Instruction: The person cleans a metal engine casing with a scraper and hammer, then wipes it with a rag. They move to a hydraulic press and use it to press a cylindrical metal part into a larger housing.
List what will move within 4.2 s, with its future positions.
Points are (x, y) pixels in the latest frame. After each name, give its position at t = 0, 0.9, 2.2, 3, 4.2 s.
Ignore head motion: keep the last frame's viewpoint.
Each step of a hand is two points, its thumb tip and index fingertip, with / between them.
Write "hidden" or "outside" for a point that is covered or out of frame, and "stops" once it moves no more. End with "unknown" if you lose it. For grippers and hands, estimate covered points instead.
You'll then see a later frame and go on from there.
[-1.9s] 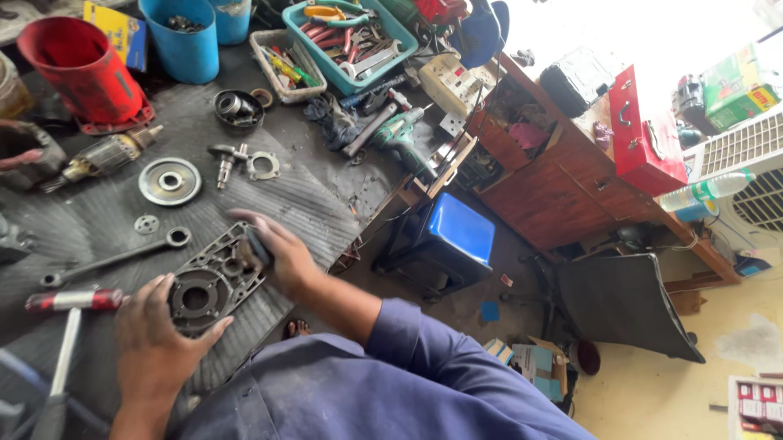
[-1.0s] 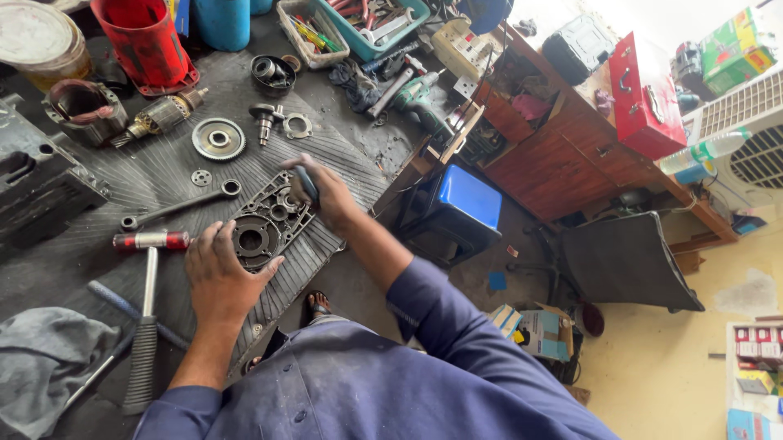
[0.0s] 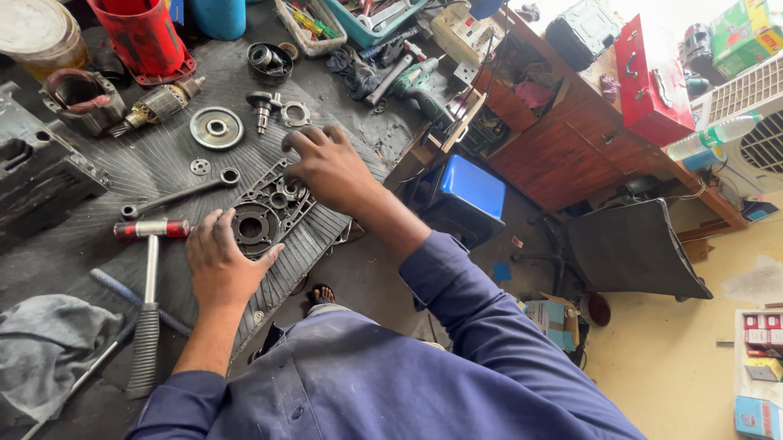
grey cast metal casing: (267, 213) (257, 214) (301, 171) (327, 164) (328, 169)
blue T-handle hex key: (295, 159) (291, 183) (338, 132) (356, 128) (353, 127)
left hand: (283, 245)/(229, 206) (274, 243)/(219, 202) (314, 204)/(270, 164) (340, 192)/(302, 158) (341, 193)/(301, 163)
right hand: (293, 181)/(282, 170) (290, 187)/(280, 172) (341, 151)/(330, 149) (355, 145)/(348, 119) (358, 140)/(357, 142)

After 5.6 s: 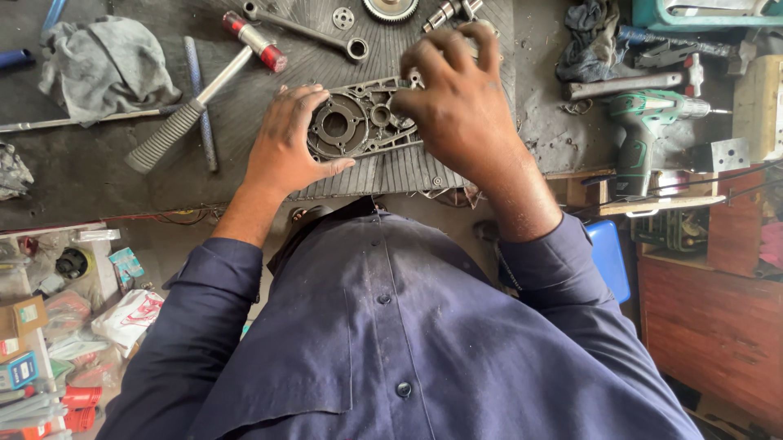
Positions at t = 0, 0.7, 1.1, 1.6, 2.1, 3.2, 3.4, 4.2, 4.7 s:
blue T-handle hex key: hidden hidden (428, 90) (413, 66) hidden (421, 84) (416, 100) (464, 97) (477, 96)
left hand: (358, 162)/(330, 85) (358, 161)/(331, 84) (358, 160)/(328, 80) (361, 157)/(335, 72) (363, 168)/(332, 85) (362, 168)/(329, 83) (362, 167)/(329, 82) (406, 113)/(400, 112) (408, 118)/(403, 107)
right hand: (406, 110)/(402, 100) (399, 105)/(389, 90) (424, 89)/(421, 51) (433, 55)/(413, 58) unknown

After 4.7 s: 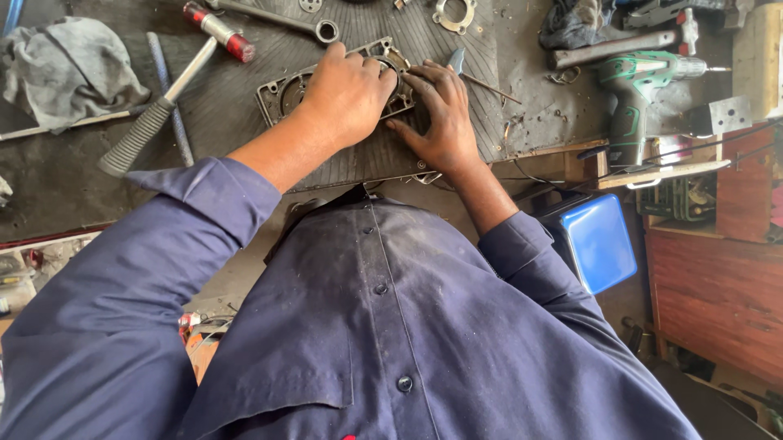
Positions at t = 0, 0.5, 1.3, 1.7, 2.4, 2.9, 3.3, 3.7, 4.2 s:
grey cast metal casing: (333, 93) (340, 89) (347, 80) (341, 84) (284, 91) (293, 76) (332, 60) (344, 72) (348, 81)
small metal bearing retainer plate: hidden hidden hidden hidden hidden (347, 68) (381, 53) (394, 66) (392, 71)
left hand: (386, 93)/(379, 81) (388, 89)/(381, 81) (392, 89)/(381, 80) (395, 103)/(373, 90) (356, 96)/(341, 89) (338, 82)/(350, 78) (375, 76)/(376, 64) (400, 85)/(381, 75) (405, 101)/(373, 88)
right hand: (386, 124)/(401, 67) (399, 123)/(409, 86) (411, 114)/(421, 83) (401, 124)/(417, 95) (336, 129)/(351, 82) (351, 119)/(368, 76) (387, 105)/(405, 66) (403, 113)/(418, 71) (404, 120)/(422, 85)

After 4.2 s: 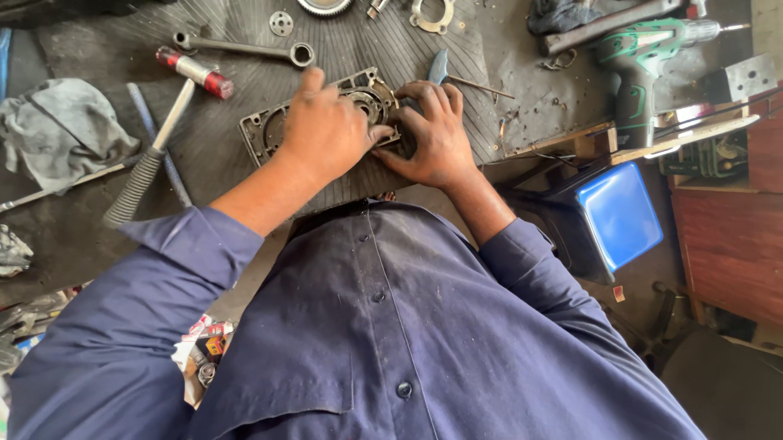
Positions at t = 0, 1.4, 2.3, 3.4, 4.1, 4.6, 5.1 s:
grey cast metal casing: (322, 123) (326, 129) (326, 128) (316, 118) (309, 121) (311, 123) (275, 97)
small metal bearing retainer plate: (363, 106) (343, 101) (312, 41) stops
left hand: (380, 133)/(349, 124) (345, 89)/(325, 77) (318, 82)/(296, 51) (246, 126)/(233, 129) (240, 127)/(223, 130) (250, 118)/(228, 126) (163, 107)/(150, 81)
right hand: (381, 152)/(393, 119) (379, 156)/(391, 124) (376, 160)/(393, 123) (367, 107)/(385, 74) (357, 119)/(382, 77) (368, 94)/(388, 69) (489, 25)/outside

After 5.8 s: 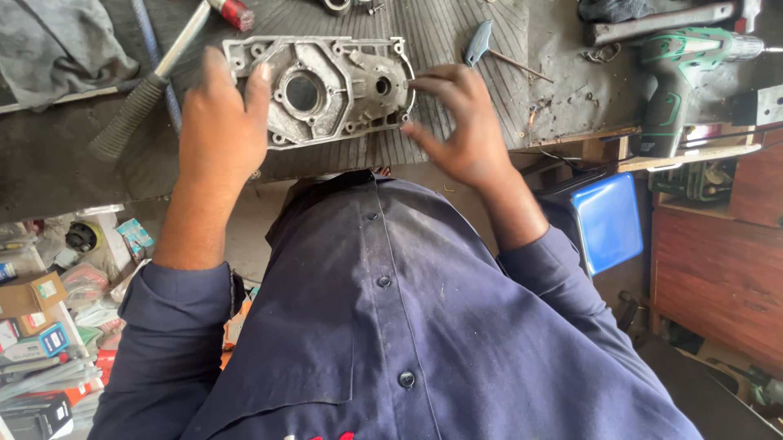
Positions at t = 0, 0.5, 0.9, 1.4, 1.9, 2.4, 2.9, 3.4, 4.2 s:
grey cast metal casing: (328, 90) (324, 92) (318, 85) (313, 81) (314, 82) (174, 86) stops
light grey rag: (61, 43) (61, 43) (61, 43) (61, 43) (163, 60) (314, 86) (238, 144) (177, 155) outside
left hand: (263, 70)/(230, 66) (262, 72)/(232, 75) (253, 68)/(228, 74) (194, 55)/(196, 68) unknown
right hand: (406, 128)/(416, 86) (373, 136)/(379, 86) (363, 132)/(378, 62) (373, 124)/(384, 73) (384, 109)/(396, 67) (239, 101)/(249, 52) (306, 12)/outside (203, 94)/(126, 120) (382, 170)/(407, 133)

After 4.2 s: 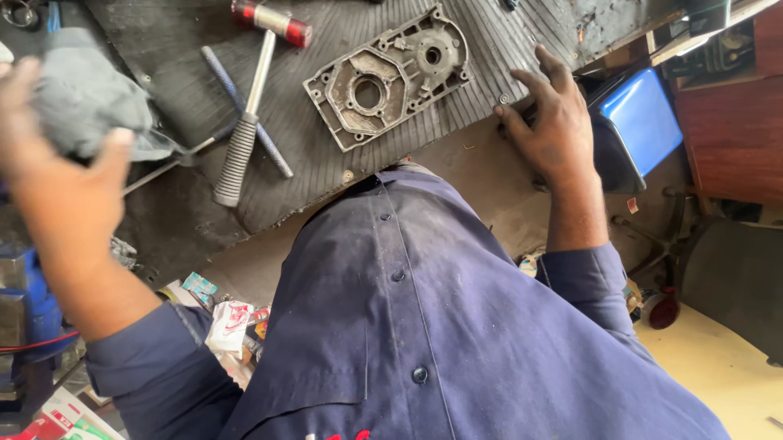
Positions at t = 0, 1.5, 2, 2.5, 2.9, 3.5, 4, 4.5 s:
grey cast metal casing: (388, 78) (440, 50) (428, 53) (424, 58) stops
light grey rag: (92, 100) (179, 103) stops
red-faced mallet with grey grip: (253, 100) (431, 130) (424, 129) (412, 124) (398, 106) (440, 123) (444, 133) (464, 154)
left hand: (136, 142)/(79, 103) (436, 150)/(420, 137) (431, 146)/(410, 144) (418, 146)/(402, 144) (420, 134)/(407, 134) (432, 154)/(440, 164) (443, 165)/(431, 171) (466, 190)/(435, 162)
right hand: (496, 112)/(513, 70) (469, 102)/outside (465, 96)/outside (462, 102)/outside (464, 95)/outside (487, 73)/(484, 33) (519, 57)/(483, 84) (508, 127)/(490, 114)

